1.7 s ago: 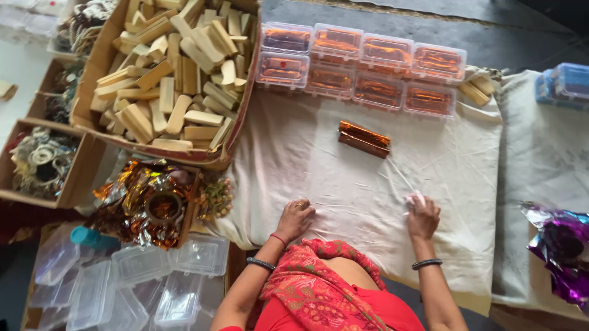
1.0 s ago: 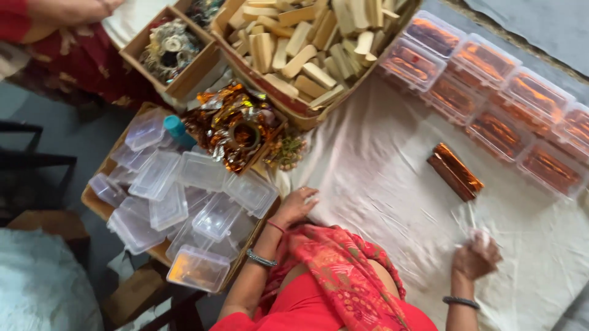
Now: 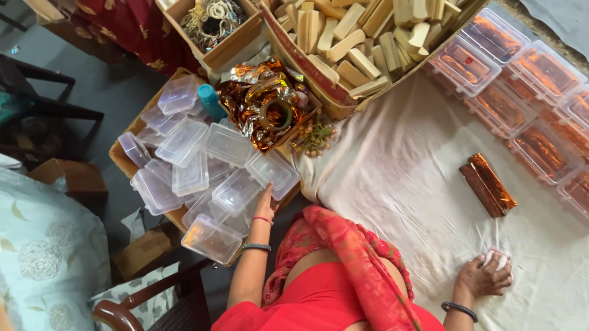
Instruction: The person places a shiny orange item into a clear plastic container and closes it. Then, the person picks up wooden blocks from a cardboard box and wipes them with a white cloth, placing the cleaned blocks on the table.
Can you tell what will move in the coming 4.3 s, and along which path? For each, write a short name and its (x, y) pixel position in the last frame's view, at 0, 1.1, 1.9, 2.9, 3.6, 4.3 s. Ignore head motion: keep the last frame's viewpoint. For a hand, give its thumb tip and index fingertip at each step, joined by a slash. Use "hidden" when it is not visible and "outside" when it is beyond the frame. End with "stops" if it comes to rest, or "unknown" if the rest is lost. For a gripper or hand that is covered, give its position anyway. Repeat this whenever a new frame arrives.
clear plastic hinged container: (273, 172) (425, 195) (443, 198) (442, 198) (441, 206) (432, 186)
white wiping cloth: (497, 260) (484, 256) (479, 197) (415, 196) (440, 241) (464, 249)
left hand: (271, 181)/(272, 187) (404, 186)/(402, 183) (416, 224)/(415, 177) (403, 214)/(410, 181) (413, 225)/(415, 187) (401, 193)/(395, 173)
right hand: (480, 259)/(492, 256) (464, 259)/(487, 252) (466, 205)/(482, 197) (409, 205)/(415, 192) (430, 250)/(440, 240) (458, 254)/(469, 249)

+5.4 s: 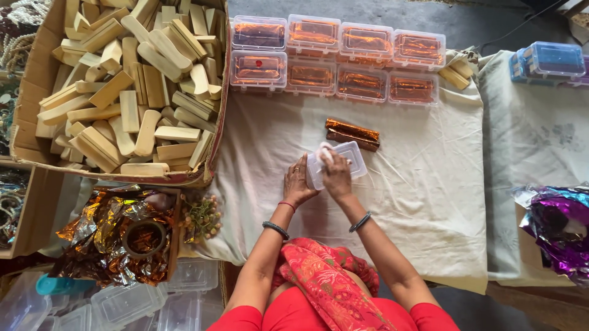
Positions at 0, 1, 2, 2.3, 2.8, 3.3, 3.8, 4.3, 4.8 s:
clear plastic hinged container: (338, 165) (341, 169) (338, 170) (337, 170) (340, 172) (332, 174) (330, 177) (344, 176) (334, 174)
white wiping cloth: (325, 154) (314, 175) (406, 195) (406, 195) (406, 195) (398, 188) (400, 189) (323, 160) (311, 170)
left hand: (321, 189)/(305, 152) (319, 193)/(306, 157) (319, 193)/(307, 157) (319, 194)/(306, 157) (324, 201)/(307, 155) (310, 154)/(313, 154) (297, 152)/(308, 150) (304, 158)/(316, 154) (296, 156)/(315, 155)
right hand: (323, 166)/(323, 154) (318, 178)/(313, 165) (364, 193)/(367, 186) (360, 184)/(358, 184) (365, 178)/(364, 180) (384, 181)/(391, 172) (398, 192)/(401, 182) (314, 163)/(327, 145) (308, 180)/(306, 163)

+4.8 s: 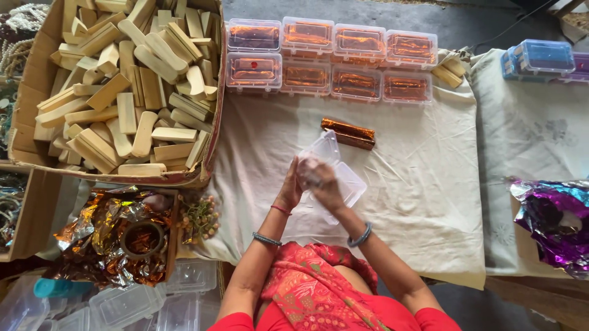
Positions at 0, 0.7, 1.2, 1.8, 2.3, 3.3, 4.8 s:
clear plastic hinged container: (333, 175) (327, 170) (316, 167) (326, 160) (329, 172) (352, 175) (331, 167)
white wiping cloth: (310, 170) (316, 177) (339, 175) (312, 184) (334, 175) hidden hidden
left hand: (295, 157)/(313, 156) (299, 158)/(313, 155) (295, 160)/(294, 162) (309, 162)/(310, 162) (318, 177)/(320, 164) (323, 187)/(332, 171) (312, 176)/(314, 163)
right hand: (307, 180)/(305, 164) (312, 183)/(315, 170) (337, 184)/(337, 169) (308, 190)/(308, 175) (326, 179)/(330, 165) (332, 189)/(334, 176) (311, 206)/(305, 200)

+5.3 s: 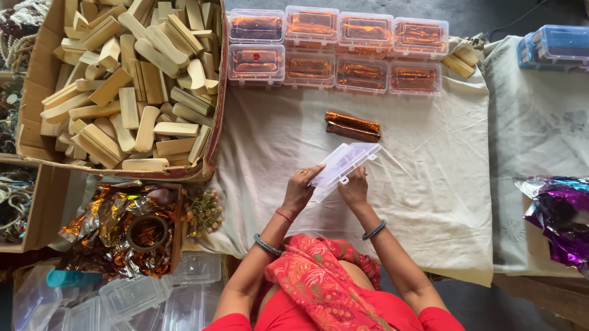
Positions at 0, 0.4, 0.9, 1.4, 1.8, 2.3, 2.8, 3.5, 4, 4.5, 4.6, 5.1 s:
clear plastic hinged container: (341, 167) (342, 167) (320, 167) (329, 176) (329, 182) (335, 182) (332, 182) (335, 186) (335, 185) (328, 170) (326, 165) (323, 160)
white wiping cloth: hidden hidden (372, 176) (357, 161) (340, 157) (312, 167) (342, 163) (349, 159) (327, 172) (415, 180) (420, 183) (430, 188)
left hand: (313, 181)/(324, 163) (314, 181)/(323, 162) (297, 163)/(308, 167) (308, 175)/(299, 153) (312, 178)/(306, 162) (312, 179)/(308, 162) (313, 180)/(309, 162) (315, 179)/(310, 166) (313, 180)/(308, 165) (304, 170)/(297, 155) (302, 164)/(294, 148) (301, 158)/(291, 144)
right hand: (338, 177)/(339, 167) (315, 200)/(316, 189) (371, 186)/(372, 170) (360, 171)/(360, 156) (339, 168)/(341, 153) (316, 174)/(310, 159) (344, 175)/(338, 166) (350, 171)/(346, 158) (336, 183)/(322, 178) (419, 188)/(413, 176) (420, 194)/(418, 179) (347, 177)/(355, 165)

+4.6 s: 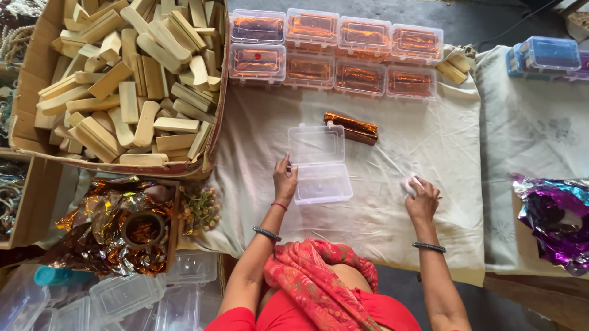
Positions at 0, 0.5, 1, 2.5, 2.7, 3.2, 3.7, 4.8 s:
dark copper foil-wrapped block: (352, 135) (352, 135) (352, 135) (347, 134) (350, 137) (369, 169) (316, 177) (319, 169)
left hand: (297, 167)/(289, 151) (295, 161)/(285, 147) (304, 177)/(298, 161) (310, 174)/(299, 153) (310, 172)/(300, 154) (306, 169)/(301, 153) (298, 175)/(301, 153) (303, 174)/(302, 166)
right hand: (411, 196)/(409, 182) (340, 180)/(348, 168) (341, 178)/(343, 168) (356, 143)/(358, 136) (360, 150)/(362, 140) (376, 179)/(372, 174) (330, 181)/(331, 177) (337, 174)/(339, 168)

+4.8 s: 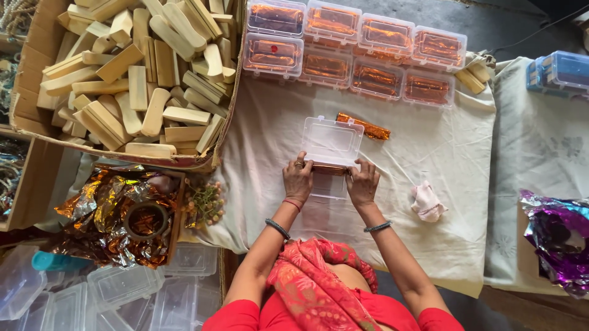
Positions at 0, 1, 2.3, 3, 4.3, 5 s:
shiny orange foil-wrapped block: (364, 127) (364, 127) (359, 124) (380, 151) (325, 176) (326, 177)
left hand: (311, 171)/(311, 163) (304, 169)/(307, 161) (304, 171)/(306, 160) (305, 171)/(308, 161) (309, 179)/(309, 170) (303, 176)/(305, 177)
right hand: (345, 175)/(349, 169) (346, 173)/(347, 166) (370, 133)/(373, 120) (380, 166)/(389, 162) (340, 184)/(339, 170) (345, 179)/(345, 176)

